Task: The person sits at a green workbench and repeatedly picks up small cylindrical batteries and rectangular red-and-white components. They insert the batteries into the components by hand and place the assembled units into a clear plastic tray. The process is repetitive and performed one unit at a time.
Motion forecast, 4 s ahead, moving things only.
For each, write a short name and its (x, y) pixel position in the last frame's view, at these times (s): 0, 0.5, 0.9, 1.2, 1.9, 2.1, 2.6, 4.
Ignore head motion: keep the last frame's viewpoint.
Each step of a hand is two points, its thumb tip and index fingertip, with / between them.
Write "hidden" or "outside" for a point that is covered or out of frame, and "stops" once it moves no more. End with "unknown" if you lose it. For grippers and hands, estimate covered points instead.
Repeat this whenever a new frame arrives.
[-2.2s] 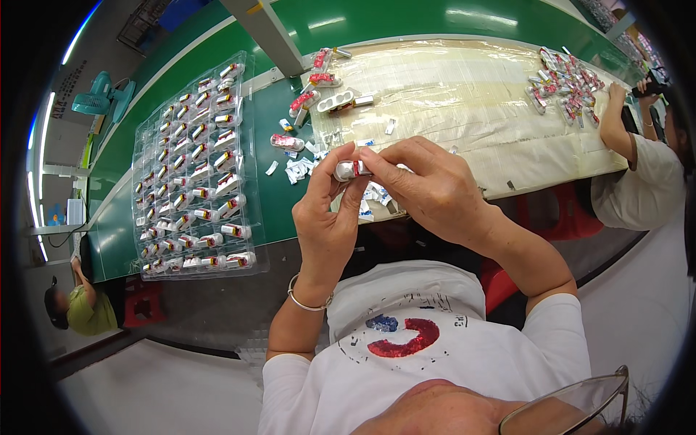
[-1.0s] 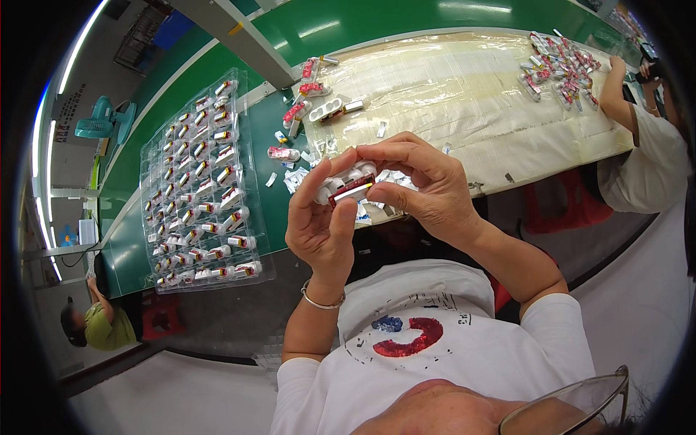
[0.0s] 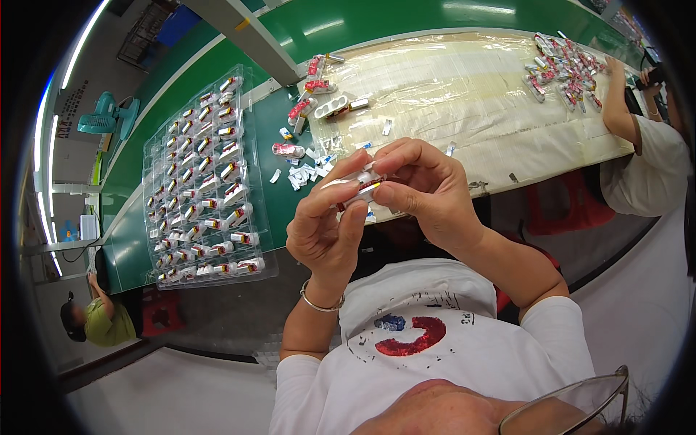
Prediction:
red-and-white component with battery: (359, 187) (344, 160) (341, 162) (337, 167) (300, 162) (183, 175) (165, 179) hidden
left hand: (361, 204)/(349, 182) (318, 154)/(338, 139) (315, 157)/(331, 141) (341, 172)/(329, 147) (300, 176)/(290, 156) (185, 178)/(183, 172) (161, 182)/(161, 173) (187, 153)/(190, 141)
right hand: (384, 192)/(383, 171) (366, 145)/(356, 143) (364, 148)/(353, 147) (355, 164)/(349, 152) (335, 163)/(327, 138) (352, 137)/(345, 121) (388, 102)/(384, 95) (360, 118)/(360, 105)

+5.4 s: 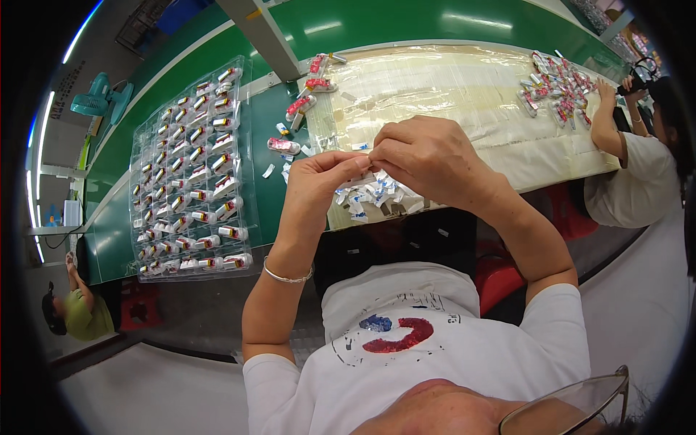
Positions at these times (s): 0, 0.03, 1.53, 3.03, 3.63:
red-and-white component with battery: (364, 171) (363, 172) (357, 164) (355, 154) (347, 157)
left hand: (362, 161)/(367, 157) (361, 161)/(366, 158) (350, 153)/(359, 143) (363, 167)/(346, 136) (359, 169)/(339, 135)
right hand: (385, 163)/(389, 157) (385, 163)/(389, 158) (393, 143)/(381, 127) (382, 160)/(374, 137) (373, 171)/(358, 146)

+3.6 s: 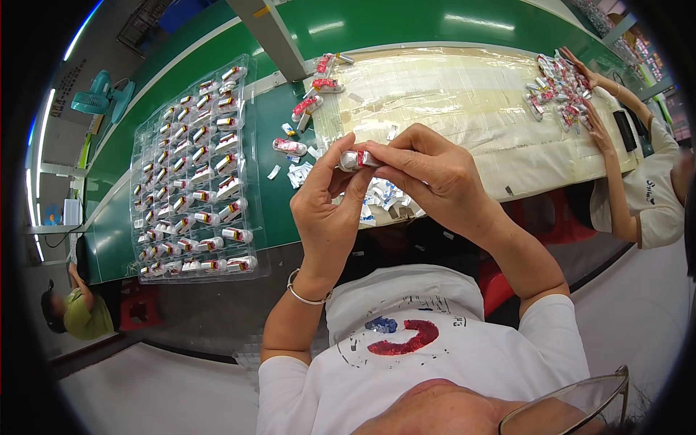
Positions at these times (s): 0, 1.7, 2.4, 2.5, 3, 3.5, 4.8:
red-and-white component with battery: (359, 160) (370, 169) (372, 182) (369, 183) (362, 165) (349, 174) (140, 172)
red-and-white component with battery: (306, 107) (306, 107) (306, 107) (306, 107) (306, 107) (306, 107) (347, 118)
left hand: (369, 172)/(349, 137) (356, 177)/(353, 156) (372, 193)/(363, 172) (369, 193)/(360, 173) (333, 157)/(344, 149) (353, 180)/(351, 162) (138, 174)/(139, 168)
right hand: (384, 174)/(369, 148) (388, 184)/(381, 149) (385, 193)/(377, 156) (383, 191)/(373, 157) (381, 151)/(365, 156) (370, 155)/(356, 157) (371, 121)/(357, 98)

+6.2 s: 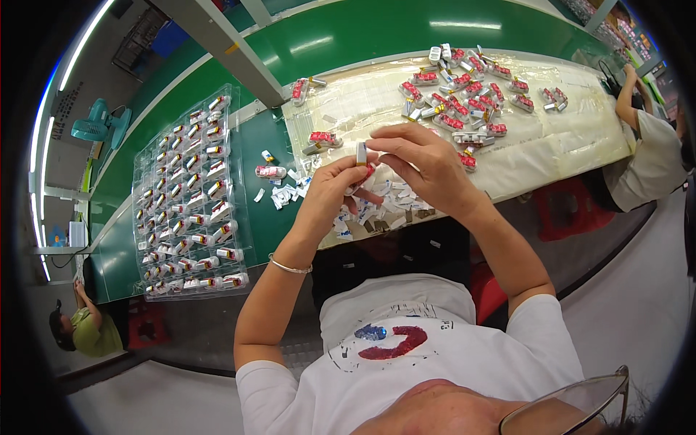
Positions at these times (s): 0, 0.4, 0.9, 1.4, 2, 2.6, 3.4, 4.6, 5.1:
red-and-white component with battery: (360, 174) (353, 192) (345, 202) (348, 198) (350, 195) (347, 196) (357, 189) (324, 189) (324, 194)
left hand: (361, 167)/(374, 163) (348, 184)/(356, 183) (339, 188)/(348, 187) (341, 183)/(350, 184) (343, 181)/(352, 180) (343, 183)/(351, 182) (338, 184)/(342, 158) (332, 199)/(321, 175) (331, 202)/(322, 180)
right hand: (385, 161)/(373, 147) (367, 181)/(364, 174) (360, 185)/(362, 181) (363, 184)/(366, 179) (363, 179)/(369, 176) (363, 175)/(363, 171) (378, 163)/(366, 154) (361, 190)/(331, 170) (364, 195)/(334, 178)

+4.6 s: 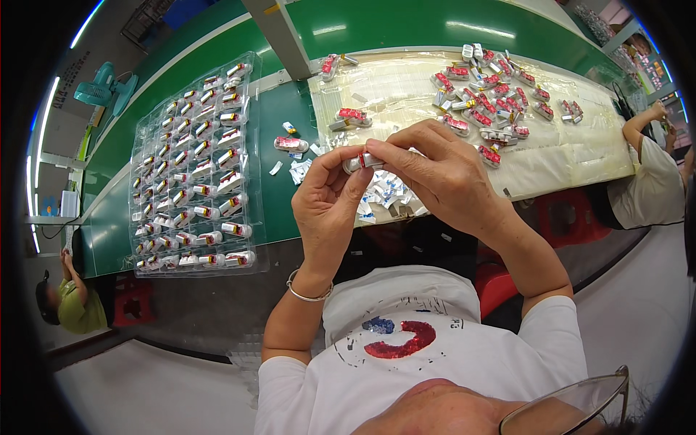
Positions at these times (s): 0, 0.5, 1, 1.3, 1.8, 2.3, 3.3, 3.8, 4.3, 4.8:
red-and-white component with battery: (363, 162) (362, 168) (371, 170) (375, 179) (357, 167) (344, 163) (133, 201) (142, 152) hidden hidden
red-and-white component with battery: (352, 116) (352, 116) (352, 116) (352, 116) (352, 116) (352, 116) (352, 116) (352, 116) (359, 109) (364, 144)
left hand: (368, 174)/(358, 148) (365, 178)/(358, 154) (366, 182)/(356, 163) (376, 194)/(365, 169) (358, 176)/(352, 157) (322, 161)/(331, 145) (133, 205)/(130, 203) (136, 157)/(138, 149) (145, 145)/(140, 133) (371, 130)/(375, 105)
right hand: (400, 169)/(376, 143) (401, 175)/(376, 151) (385, 185)/(376, 144) (394, 193)/(384, 148) (377, 164)/(369, 150) (370, 152)/(354, 148) (364, 121)/(352, 121) (377, 136)/(376, 120) (385, 112)/(383, 108) (384, 128)/(377, 116)

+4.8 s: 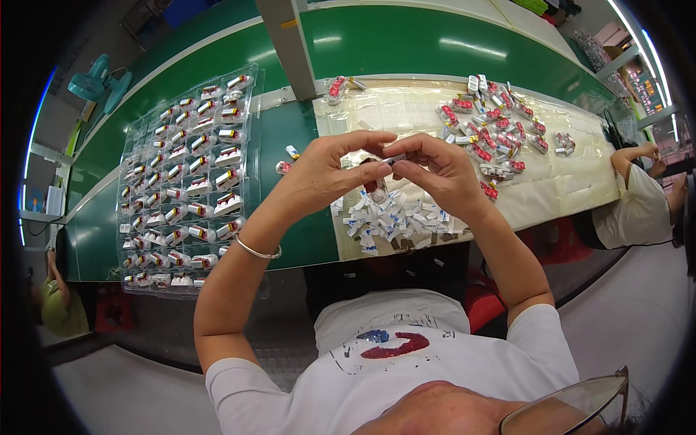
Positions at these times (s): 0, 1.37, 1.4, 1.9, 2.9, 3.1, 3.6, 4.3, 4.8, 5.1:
red-and-white component with battery: (376, 182) (368, 220) (368, 220) (369, 214) (365, 213) (366, 216) (385, 204) (377, 200) (370, 202) (372, 206)
left hand: (384, 168)/(387, 140) (368, 196)/(370, 197) (369, 196)/(370, 197) (362, 188)/(367, 191) (358, 191)/(366, 188) (357, 191)/(369, 192) (382, 199)/(379, 173) (374, 210)/(365, 180) (370, 213)/(360, 183) (370, 217)/(362, 187)
right hand: (397, 166)/(390, 152) (392, 204)/(401, 200) (393, 204)/(399, 200) (397, 196)/(393, 194) (422, 169)/(417, 166) (415, 190)/(406, 175) (414, 194)/(401, 170) (405, 205)/(397, 180) (395, 214)/(389, 188) (395, 218)/(387, 192)

